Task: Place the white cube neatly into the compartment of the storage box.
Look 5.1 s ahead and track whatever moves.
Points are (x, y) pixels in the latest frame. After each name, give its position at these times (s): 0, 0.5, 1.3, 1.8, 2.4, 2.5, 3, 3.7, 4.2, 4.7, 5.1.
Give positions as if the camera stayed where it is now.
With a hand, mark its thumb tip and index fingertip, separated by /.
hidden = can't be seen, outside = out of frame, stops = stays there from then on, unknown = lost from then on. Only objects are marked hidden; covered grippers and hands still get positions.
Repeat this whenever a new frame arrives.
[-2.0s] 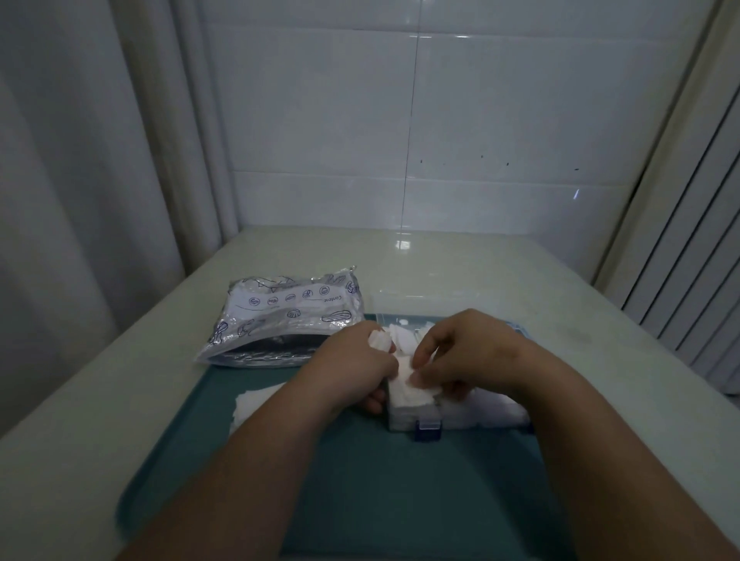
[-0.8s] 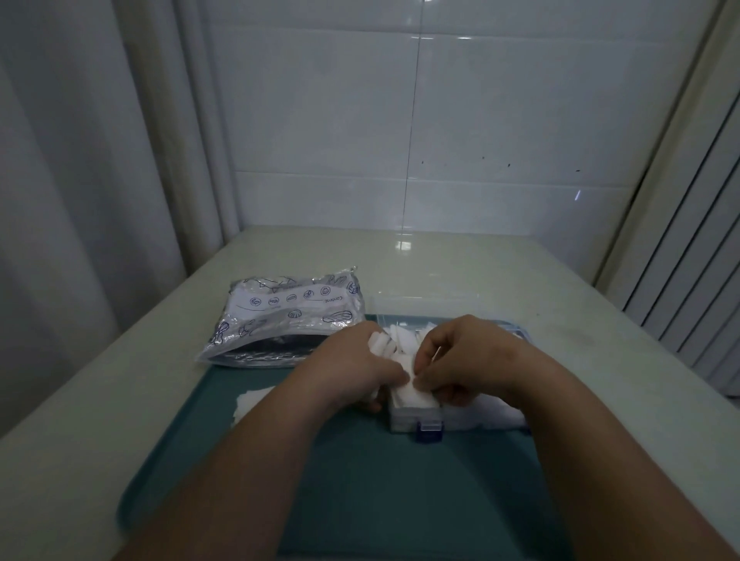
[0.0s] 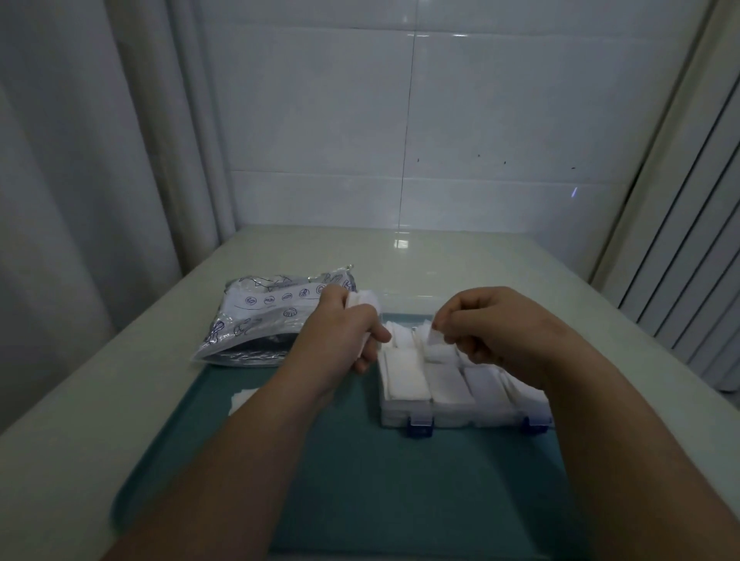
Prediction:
small stack of white cotton pads: (363, 304) (371, 311) (383, 307) (403, 312) (446, 347) (450, 356) (452, 376) (448, 383) stops
single white cotton pad: (439, 346) (421, 340) (405, 301) (412, 311) hidden hidden hidden hidden hidden hidden hidden
left hand: (369, 329)/(364, 310) (375, 334)/(373, 316) (380, 312)/(356, 282) (395, 319)/(375, 289) (441, 332)/(434, 328) (446, 336)/(441, 334) (453, 364)/(447, 348) (452, 381)/(440, 357) (453, 383)/(438, 355) (421, 354)/(429, 357) (441, 378)/(435, 358)
right hand: (442, 327)/(434, 332) (436, 340)/(442, 338) (414, 309)/(410, 300) (417, 321)/(429, 321) (463, 343)/(460, 337) (466, 349)/(459, 344) (469, 371)/(457, 366) (460, 396)/(450, 376) (458, 399)/(444, 372) (452, 380)/(443, 365) (448, 387)/(440, 365)

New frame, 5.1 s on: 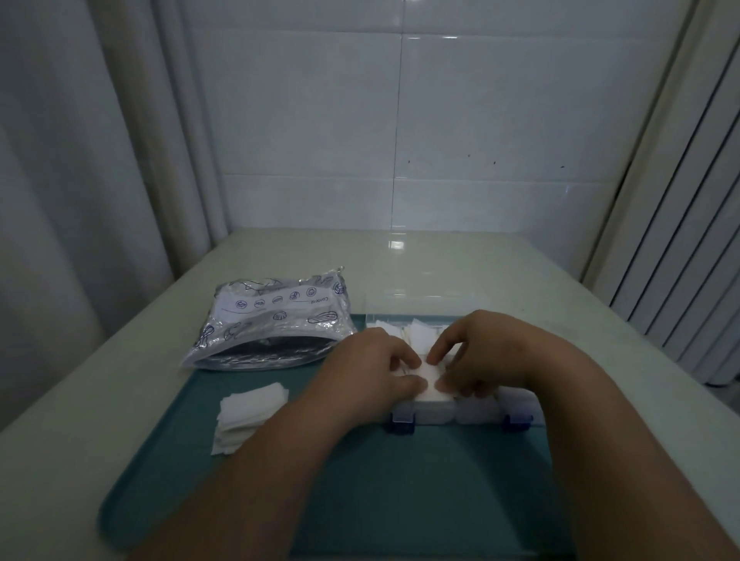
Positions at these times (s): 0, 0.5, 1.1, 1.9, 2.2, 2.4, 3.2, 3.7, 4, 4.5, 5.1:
thick stack of white cotton pads: (249, 416) (249, 416) (249, 416) (242, 438) (238, 435) (274, 383) (368, 299) (346, 297) (345, 301) (351, 295) (401, 283)
left hand: (428, 378)/(423, 358) (402, 347)/(417, 342) (330, 353)/(336, 353) (269, 442)/(252, 411) (266, 428)/(258, 395) (310, 372)/(287, 352) (363, 301)/(356, 265) (369, 271)/(353, 266) (352, 264)/(356, 264) (344, 256)/(353, 261) (397, 281)/(369, 250)
right hand: (436, 387)/(428, 365) (439, 343)/(430, 341) (408, 312)/(400, 313) (400, 318)/(392, 320) (400, 319)/(391, 321) (401, 317)/(392, 320) (384, 305)/(388, 291) (358, 316)/(370, 297) (356, 318)/(362, 296) (366, 305)/(371, 286) (428, 269)/(443, 253)

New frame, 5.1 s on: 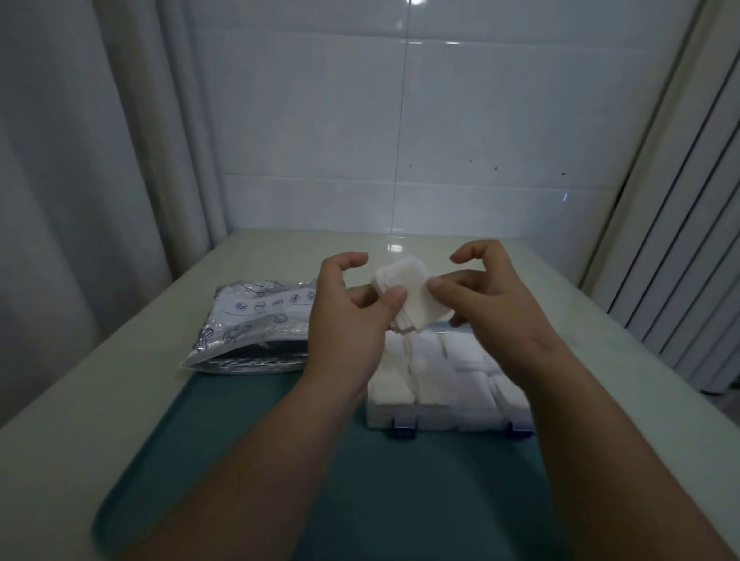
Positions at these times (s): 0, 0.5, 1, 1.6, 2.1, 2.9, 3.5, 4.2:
thick stack of white cotton pads: (410, 293) (468, 310) (491, 373) (486, 385) (480, 386) stops
left hand: (402, 288)/(374, 255) (464, 296)/(446, 301) (480, 337)/(470, 336) (467, 356)/(467, 345) (473, 375)/(460, 350) (467, 386)/(464, 358) stops
right hand: (433, 276)/(449, 260) (479, 300)/(482, 300) (490, 358)/(491, 356) (484, 379)/(487, 374) (492, 383)/(486, 375) (497, 396)/(477, 379) (488, 397)/(472, 374) (495, 384)/(478, 366)

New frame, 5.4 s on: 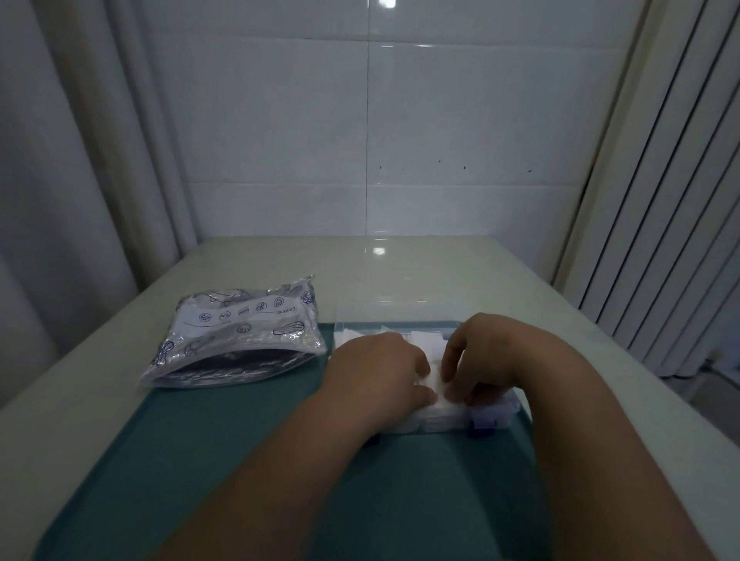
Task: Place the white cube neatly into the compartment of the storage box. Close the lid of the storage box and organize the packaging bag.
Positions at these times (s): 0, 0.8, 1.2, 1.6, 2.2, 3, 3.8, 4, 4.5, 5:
thick stack of white cotton pads: (443, 391) (392, 384) stops
clear plastic storage box with blue latches: (421, 384) (417, 380) (383, 387) (381, 390) (383, 378) (380, 377) stops
left hand: (439, 384)/(430, 360) (327, 331)/(338, 322) (293, 337)/(316, 325) (299, 349)/(291, 306) (268, 274)/(306, 313) (312, 323)/(306, 329) (315, 334)/(304, 331) (316, 335)/(302, 333) (314, 348)/(304, 351) (359, 386)/(350, 335)
right hand: (446, 393)/(441, 380) (467, 313)/(474, 321) (453, 326)/(452, 338) (446, 334)/(453, 321) (465, 297)/(446, 310) (435, 326)/(438, 327) (435, 341)/(433, 328) (435, 342)/(432, 328) (434, 355)/(431, 329) (430, 356)/(431, 325)

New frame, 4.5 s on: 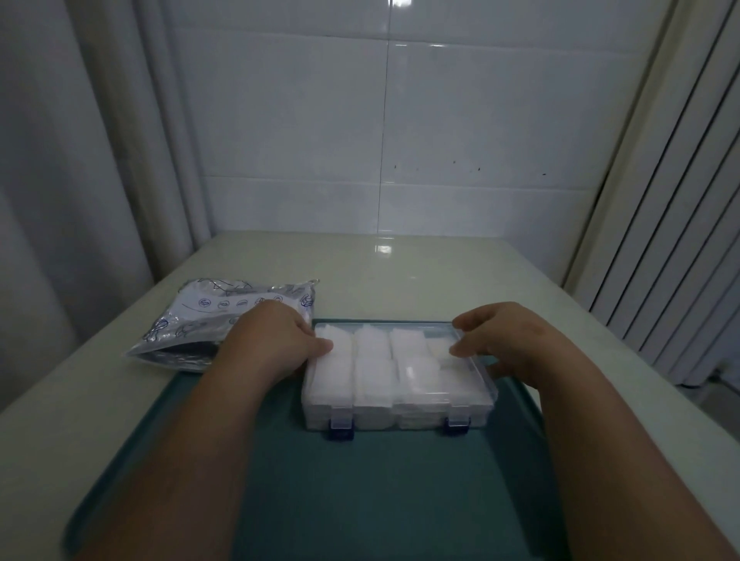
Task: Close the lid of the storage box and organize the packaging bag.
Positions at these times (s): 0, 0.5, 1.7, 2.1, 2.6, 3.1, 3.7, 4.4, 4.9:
left hand: (332, 343)/(322, 346) (379, 382)/(368, 332) (385, 412)/(398, 353) (389, 420)/(396, 362) (349, 383)/(360, 365) (379, 419)/(357, 366) (362, 403)/(365, 363) (359, 399)/(359, 351) (357, 392)/(357, 353)
right hand: (451, 354)/(447, 328) (447, 355)/(447, 325) (447, 365)/(446, 328) (447, 375)/(445, 325) (448, 379)/(446, 328) (441, 368)/(436, 351) (424, 418)/(434, 376) (438, 396)/(437, 352) (443, 386)/(437, 353)

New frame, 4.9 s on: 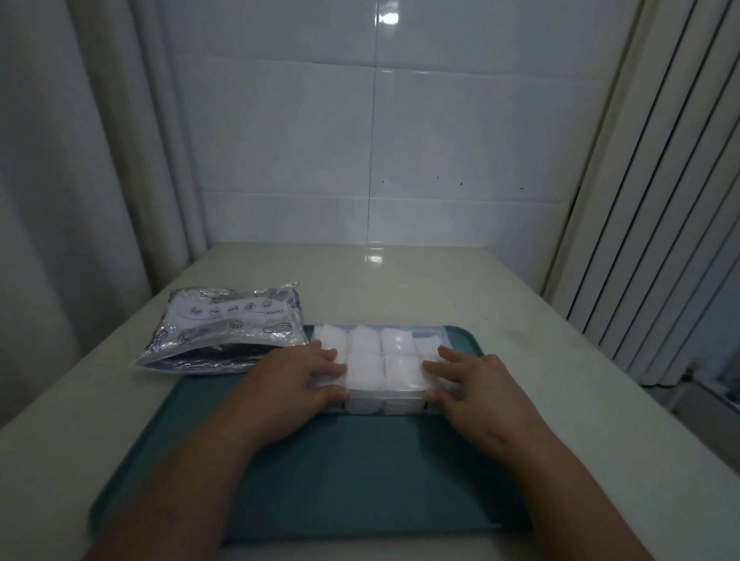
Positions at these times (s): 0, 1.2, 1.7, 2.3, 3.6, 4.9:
clear plastic storage box with blue latches: (383, 369) (410, 353) stops
silver foil packaging bag: (227, 330) (227, 330) (227, 326) (278, 341) (321, 306) (340, 281)
left hand: (348, 389)/(349, 354) (377, 390)/(362, 343) (276, 345)/(281, 344) (341, 322)/(339, 332) (312, 303)/(308, 311) (274, 285)/(277, 281)
right hand: (425, 382)/(421, 353) (455, 363)/(446, 353) (378, 318)/(374, 305) (379, 322)/(373, 320) (405, 314)/(390, 297) (439, 297)/(439, 265)

